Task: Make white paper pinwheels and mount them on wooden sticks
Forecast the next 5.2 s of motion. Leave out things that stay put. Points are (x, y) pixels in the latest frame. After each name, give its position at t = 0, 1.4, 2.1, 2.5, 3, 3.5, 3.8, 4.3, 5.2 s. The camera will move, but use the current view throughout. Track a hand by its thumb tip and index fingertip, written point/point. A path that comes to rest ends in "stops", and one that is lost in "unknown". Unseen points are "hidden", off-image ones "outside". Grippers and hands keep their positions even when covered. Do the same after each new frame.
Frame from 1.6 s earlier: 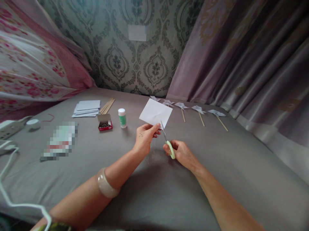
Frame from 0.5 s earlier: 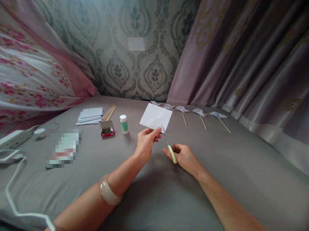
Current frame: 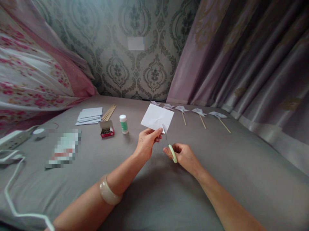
white paper square: (157, 119) (158, 119) (160, 121) (172, 136) (174, 127) (168, 124) (154, 117) (158, 120) (157, 118)
scissors with pale green handles: (169, 145) (170, 145) (192, 130) (192, 132) (195, 132) (191, 134) (175, 142) (170, 146) (170, 146)
left hand: (164, 130)/(161, 134) (164, 130)/(160, 135) (158, 130)/(158, 128) (167, 141)/(166, 142) (168, 132)/(166, 135) (170, 136)/(165, 138) (159, 126)/(154, 128) (163, 129)/(158, 130) (162, 128)/(158, 129)
right hand: (162, 151)/(170, 155) (162, 150)/(171, 155) (181, 133)/(181, 140) (183, 138)/(186, 140) (183, 134)/(184, 136) (180, 135)/(181, 139) (168, 143)/(171, 151) (163, 151)/(170, 156) (163, 151)/(171, 155)

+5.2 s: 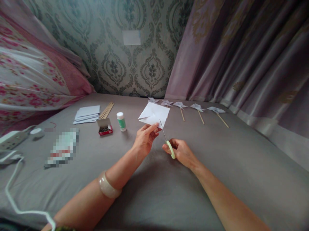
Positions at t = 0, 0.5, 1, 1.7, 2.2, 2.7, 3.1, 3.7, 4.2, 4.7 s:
scissors with pale green handles: (168, 142) (167, 141) (167, 141) (166, 142) (167, 142) (167, 142) (167, 142) (167, 142) (167, 142) (181, 130)
left hand: (159, 124)/(155, 126) (160, 123)/(155, 125) (160, 124)/(156, 125) (157, 122)/(153, 122) (158, 123)/(154, 124) (158, 123)/(154, 124) (158, 123)/(155, 125) (158, 124)/(155, 125) (158, 124)/(155, 125) (153, 124)/(149, 124)
right hand: (160, 147)/(169, 151) (160, 147)/(169, 151) (159, 147)/(169, 151) (158, 149)/(168, 152) (159, 148)/(169, 153) (159, 148)/(169, 152) (159, 148)/(168, 152) (159, 147)/(168, 152) (159, 147)/(169, 152) (173, 135)/(176, 140)

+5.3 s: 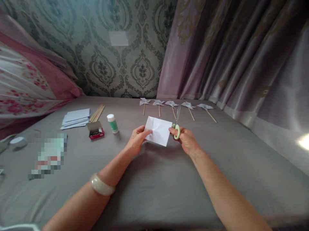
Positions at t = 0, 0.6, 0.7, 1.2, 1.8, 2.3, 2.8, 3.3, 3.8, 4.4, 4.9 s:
white paper square: (158, 131) (160, 126) (160, 124) (159, 123) (142, 114) stops
scissors with pale green handles: (177, 124) (178, 125) (179, 124) (179, 125) (160, 141) stops
left hand: (154, 131)/(153, 130) (152, 126)/(152, 128) (155, 128)/(154, 130) (163, 134)/(159, 135) (148, 123)/(143, 126) (149, 124)/(145, 127) stops
right hand: (168, 131)/(172, 133) (168, 130)/(172, 131) (169, 130)/(173, 131) (168, 129)/(171, 130) (153, 145)/(160, 153) (153, 148)/(158, 157) (151, 149)/(159, 156) stops

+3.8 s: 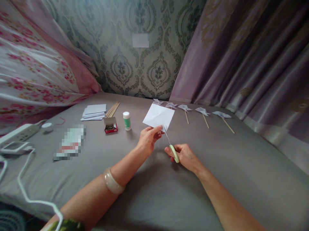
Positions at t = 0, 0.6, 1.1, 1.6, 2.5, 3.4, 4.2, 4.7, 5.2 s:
white paper square: (159, 117) (158, 116) (159, 116) (162, 118) (162, 118) (162, 119) (156, 115) (168, 125) (175, 134)
scissors with pale green handles: (171, 145) (171, 144) (171, 144) (172, 144) (172, 144) (172, 144) (177, 140) (196, 130) (196, 131)
left hand: (164, 126)/(160, 129) (164, 126)/(160, 128) (164, 126)/(160, 128) (167, 128)/(163, 131) (167, 128)/(163, 131) (168, 128)/(163, 132) (161, 125)/(156, 126) (165, 132)/(164, 130) (170, 135)/(168, 134)
right hand: (164, 150)/(171, 159) (163, 149)/(172, 159) (163, 149)/(172, 158) (164, 149)/(172, 157) (163, 147)/(172, 157) (163, 147)/(172, 157) (169, 142)/(174, 150) (185, 132)/(186, 137) (185, 134)/(190, 140)

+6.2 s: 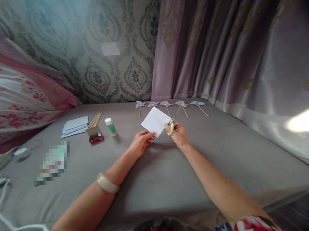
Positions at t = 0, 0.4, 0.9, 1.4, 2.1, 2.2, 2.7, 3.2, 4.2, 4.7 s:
white paper square: (156, 122) (147, 115) (141, 112) stops
scissors with pale green handles: (173, 122) (167, 125) (155, 138) (154, 140) (154, 139) stops
left hand: (157, 133)/(152, 135) (150, 127)/(146, 130) (145, 124)/(143, 127) (146, 124)/(143, 127) (147, 125)/(143, 127) (147, 125)/(143, 128) (147, 125)/(143, 128) (146, 124)/(142, 128) (147, 125)/(144, 130) (147, 126)/(145, 130)
right hand: (164, 125)/(168, 129) (159, 127)/(163, 135) (149, 142)/(157, 149) (148, 143)/(154, 153) (147, 143)/(155, 151) (147, 142)/(155, 151) (147, 143)/(156, 151) stops

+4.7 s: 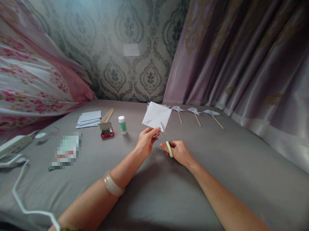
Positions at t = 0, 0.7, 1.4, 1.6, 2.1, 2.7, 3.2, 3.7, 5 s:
white paper square: (157, 116) (158, 117) (158, 118) (158, 118) (157, 118) (153, 121) (154, 121) (158, 118) (170, 130)
left hand: (162, 129)/(158, 133) (162, 129)/(158, 133) (162, 129)/(158, 133) (162, 129)/(158, 132) (156, 124)/(153, 126) (149, 121)/(145, 119) (150, 121)/(147, 120) (161, 130)/(156, 132) (166, 135)/(163, 134)

